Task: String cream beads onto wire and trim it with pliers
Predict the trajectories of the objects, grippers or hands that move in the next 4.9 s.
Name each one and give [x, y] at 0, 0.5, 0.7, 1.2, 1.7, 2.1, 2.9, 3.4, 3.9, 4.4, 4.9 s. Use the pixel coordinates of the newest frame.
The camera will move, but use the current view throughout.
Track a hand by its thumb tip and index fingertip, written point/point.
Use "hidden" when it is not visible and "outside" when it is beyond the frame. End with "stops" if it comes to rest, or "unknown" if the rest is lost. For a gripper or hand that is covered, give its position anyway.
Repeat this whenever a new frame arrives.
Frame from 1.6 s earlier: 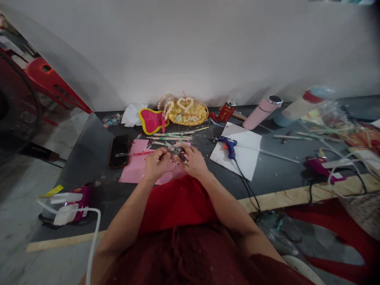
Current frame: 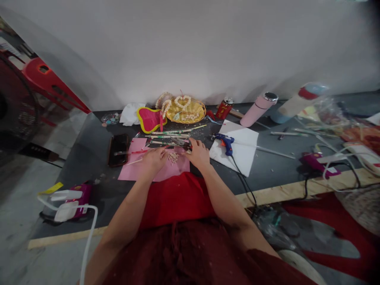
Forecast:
thin cream stick: [142, 160] [140, 169] stops
left hand: [168, 153]/[166, 151] [152, 138]/[152, 138] [153, 136]/[152, 138] [160, 136]/[160, 138] [165, 154]/[168, 152] [163, 160]/[164, 160] [164, 159]/[166, 157] [164, 160]/[167, 158] [165, 159]/[167, 157] [169, 156]/[171, 155] [170, 156]/[171, 156]
right hand: [184, 153]/[190, 139] [186, 146]/[185, 140] [184, 148]/[181, 143] [187, 147]/[182, 142] [185, 150]/[178, 148] [181, 156]/[175, 153] [178, 161]/[173, 158] [179, 160]/[172, 157] [176, 158]/[172, 157] [177, 156]/[174, 153] [173, 156]/[173, 154]

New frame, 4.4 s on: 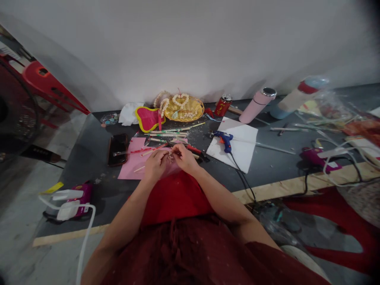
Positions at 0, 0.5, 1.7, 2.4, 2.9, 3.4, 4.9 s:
right hand: [175, 155]/[172, 151] [171, 154]/[171, 152] [171, 155]/[169, 156] [172, 155]/[170, 156] [172, 156]/[170, 156] [172, 156]/[169, 156] [184, 153]/[186, 151]

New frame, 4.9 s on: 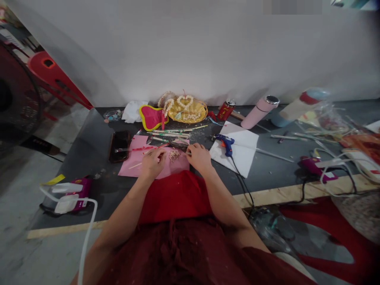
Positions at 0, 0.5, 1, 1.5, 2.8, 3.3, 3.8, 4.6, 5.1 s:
pliers with red and black handles: [185, 147] [187, 148] [194, 135] [176, 145] stops
thin cream stick: [136, 165] [136, 165] [139, 164] [153, 142] [161, 145] stops
left hand: [165, 154]/[166, 154] [165, 154]/[166, 154] [164, 154]/[165, 154] [154, 142]/[154, 141] [161, 148]/[162, 148] stops
right hand: [186, 154]/[188, 152] [188, 154]/[190, 154] [185, 147]/[189, 146] [179, 159]/[174, 148] [181, 157]/[179, 140] [181, 157]/[178, 141] [183, 157]/[178, 141] [182, 157]/[178, 140] [180, 156]/[178, 142]

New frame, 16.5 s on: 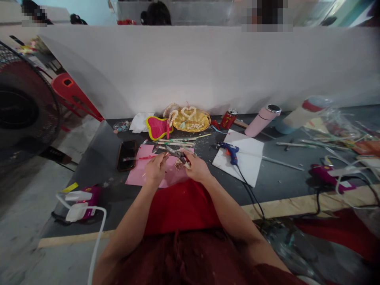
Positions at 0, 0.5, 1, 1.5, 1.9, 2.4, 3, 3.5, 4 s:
pliers with red and black handles: [181, 156] [181, 156] [181, 157] [181, 157] [181, 157] [181, 157] [181, 157] [191, 153] [187, 154]
right hand: [186, 166]/[182, 151] [185, 165]/[182, 150] [185, 165]/[182, 150] [185, 163]/[182, 150] [184, 167]/[182, 152] [187, 166]/[182, 150] [186, 165]/[182, 149] [190, 159]/[196, 147] [188, 159]/[189, 151]

